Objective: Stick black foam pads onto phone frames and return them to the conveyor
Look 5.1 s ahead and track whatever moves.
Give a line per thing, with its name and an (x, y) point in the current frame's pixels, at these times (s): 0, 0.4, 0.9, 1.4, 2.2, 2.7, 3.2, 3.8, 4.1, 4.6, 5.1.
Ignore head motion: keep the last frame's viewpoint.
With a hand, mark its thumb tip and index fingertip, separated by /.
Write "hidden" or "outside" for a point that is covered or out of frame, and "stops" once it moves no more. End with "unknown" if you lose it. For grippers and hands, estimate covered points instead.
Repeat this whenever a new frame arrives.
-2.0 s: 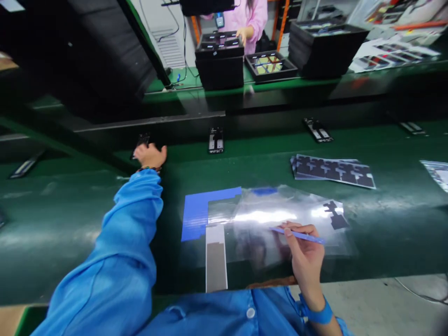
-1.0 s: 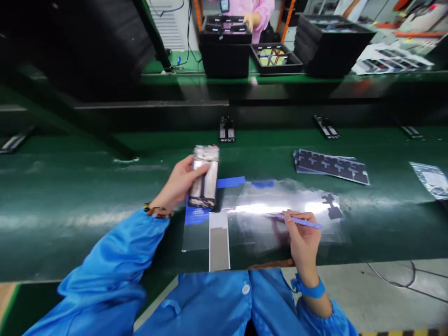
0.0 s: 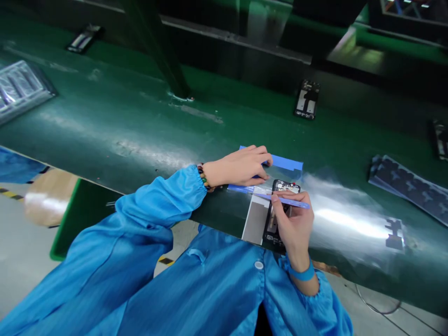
black phone frame: (279, 215) (279, 215) (281, 215) (281, 214) (278, 212) (279, 187) (279, 187) (279, 187) (276, 212) (280, 217) (280, 216)
blue tweezers: (283, 200) (275, 198) (326, 202) (322, 201) (412, 252) (444, 277) outside outside (418, 254) (333, 216) (324, 211)
black foam pad: (395, 234) (395, 234) (395, 234) (395, 234) (395, 234) (395, 234) (408, 242) (432, 245) (367, 229) (293, 201) (288, 199)
left hand: (265, 182)/(263, 180) (265, 182)/(263, 181) (279, 188)/(285, 188) (281, 196)/(284, 194) (287, 200)/(287, 200) (365, 261)/(375, 249) (366, 258)/(379, 248) (362, 255)/(381, 246) (307, 201)/(315, 192) (281, 194)/(291, 186) (280, 195)/(295, 180)
right hand: (272, 195)/(283, 199) (266, 194)/(274, 198) (314, 194)/(329, 203) (309, 194)/(322, 201) (393, 238)/(404, 244) (421, 260)/outside (444, 257)/outside outside (400, 243)/(417, 255) (322, 206)/(335, 218) (314, 203)/(328, 213)

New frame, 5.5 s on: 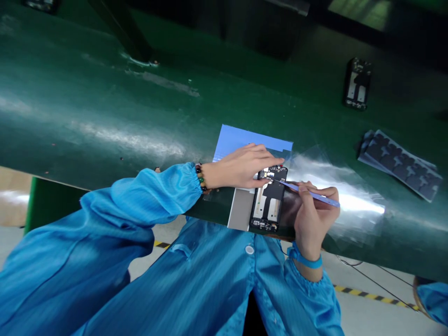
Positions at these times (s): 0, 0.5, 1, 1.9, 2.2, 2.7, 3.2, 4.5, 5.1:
blue tweezers: (311, 193) (313, 193) (311, 193) (319, 199) (321, 199) (317, 193) (319, 186) (348, 210) (321, 198)
black foam pad: (275, 184) (275, 183) (275, 184) (275, 183) (274, 183) (278, 181) (279, 175) (301, 176) (277, 184)
left hand: (267, 179)/(283, 162) (267, 179)/(282, 162) (268, 179)/(281, 169) (268, 179)/(280, 168) (268, 179)/(279, 169) (268, 178)/(275, 171) (269, 182)/(265, 181) (283, 163)/(282, 166) (284, 177)/(281, 168)
right hand: (301, 186)/(313, 194) (302, 186)/(315, 195) (301, 185)/(313, 193) (310, 193)/(320, 198) (310, 193)/(319, 199) (305, 187)/(314, 194) (307, 179)/(317, 186) (335, 197)/(345, 210) (312, 191)/(323, 199)

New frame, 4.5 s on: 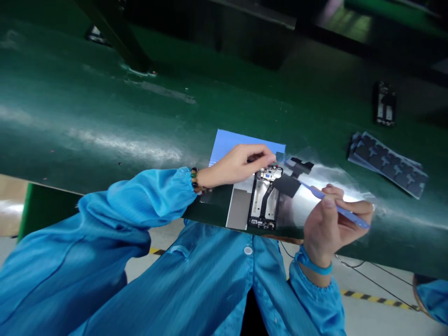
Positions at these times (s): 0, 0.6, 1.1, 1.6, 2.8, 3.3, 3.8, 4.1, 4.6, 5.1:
blue tweezers: (337, 207) (313, 196) (314, 196) (312, 190) (312, 188) (311, 187) (329, 195) (328, 194) (316, 197) (277, 201)
black foam pad: (293, 176) (270, 184) (269, 182) (270, 184) (270, 183) (270, 184) (271, 186) (275, 189) stops
left hand: (276, 164)/(275, 168) (277, 178)/(274, 170) (276, 176)/(272, 169) (264, 179)/(271, 169) (264, 178)/(272, 170) (263, 179)/(271, 174) (262, 180)/(282, 172) (256, 235)/(273, 206) (243, 226)/(248, 204) (235, 220)/(240, 204)
right hand: (325, 195)/(335, 207) (303, 190)/(315, 197) (305, 189)/(317, 197) (303, 183)/(314, 192) (303, 181)/(316, 191) (302, 181)/(313, 190) (324, 187)/(333, 195) (322, 186)/(330, 194) (303, 191)/(313, 195) (267, 197)/(275, 201)

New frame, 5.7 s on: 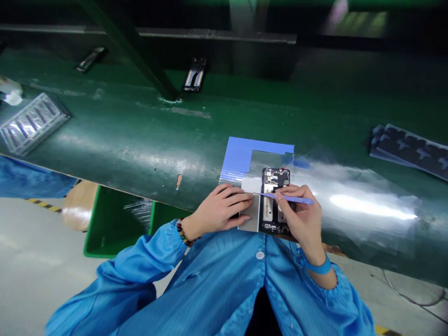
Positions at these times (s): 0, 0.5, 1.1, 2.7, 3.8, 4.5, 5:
black phone frame: (274, 201) (277, 201) (276, 200) (298, 72) stops
black phone frame: (195, 75) (195, 75) (195, 75) (209, 50) (271, 194) stops
blue tweezers: (288, 198) (310, 233) (323, 230) (350, 214) (272, 193) (315, 183) (329, 182)
left hand: (247, 216)/(253, 203) (262, 235)/(264, 233) (263, 235)/(267, 232) (235, 40)/(231, 51) (274, 179)/(280, 166) (276, 178)/(282, 166) (276, 180)/(285, 169)
right hand: (279, 195)/(288, 199) (294, 227)/(306, 234) (306, 219)/(318, 227) (341, 204)/(346, 212) (263, 190)/(273, 195) (297, 179)/(314, 185) (312, 175)/(329, 183)

